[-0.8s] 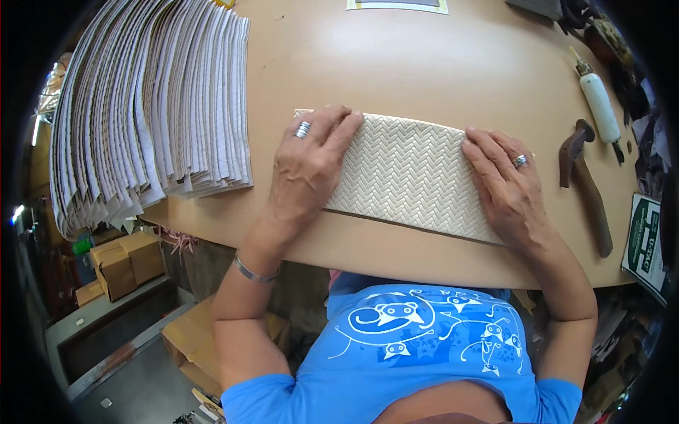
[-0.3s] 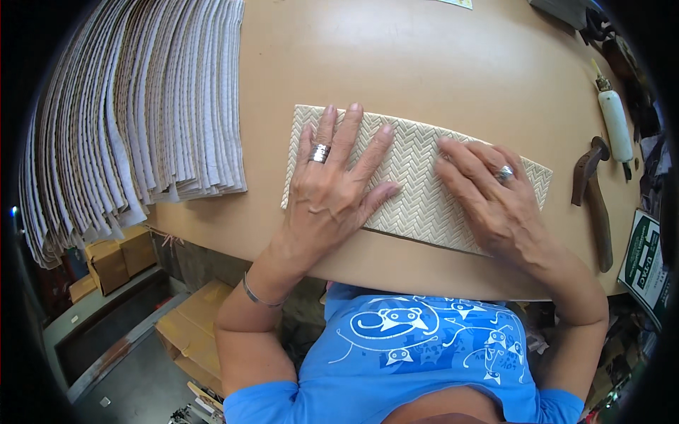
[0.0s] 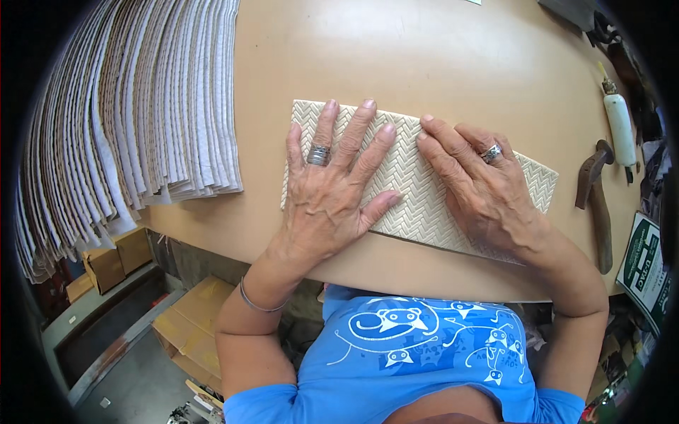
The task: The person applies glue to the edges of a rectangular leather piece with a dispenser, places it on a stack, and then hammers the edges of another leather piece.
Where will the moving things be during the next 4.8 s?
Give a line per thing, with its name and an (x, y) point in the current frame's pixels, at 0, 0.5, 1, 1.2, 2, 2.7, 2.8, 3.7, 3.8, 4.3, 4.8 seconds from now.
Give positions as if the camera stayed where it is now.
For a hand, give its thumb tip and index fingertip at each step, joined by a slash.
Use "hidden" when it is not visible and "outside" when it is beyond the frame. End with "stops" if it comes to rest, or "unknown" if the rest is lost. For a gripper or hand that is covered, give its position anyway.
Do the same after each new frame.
rectangular cream woven leather panel with gray backing: (417, 180) (416, 183) (417, 183) (420, 183) (429, 159) (429, 175) (439, 174) (425, 152) (422, 151) (429, 157) (408, 145)
left hand: (394, 199)/(391, 129) (396, 210)/(390, 131) (386, 191)/(365, 125) (384, 188)/(373, 124) (398, 184)/(385, 112) (383, 137)/(376, 109) (375, 125)/(371, 109) (426, 180)/(427, 111) (429, 183)/(430, 108) (384, 169)/(371, 94) (297, 170)/(291, 141)
right hand: (450, 181)/(430, 138) (448, 187)/(430, 145) (448, 183)/(429, 146) (443, 180)/(426, 142) (469, 196)/(481, 145) (512, 168)/(518, 137) (526, 167)/(526, 145) (454, 186)/(467, 131) (441, 187)/(456, 121) (483, 201)/(507, 139) (493, 178)/(504, 125)

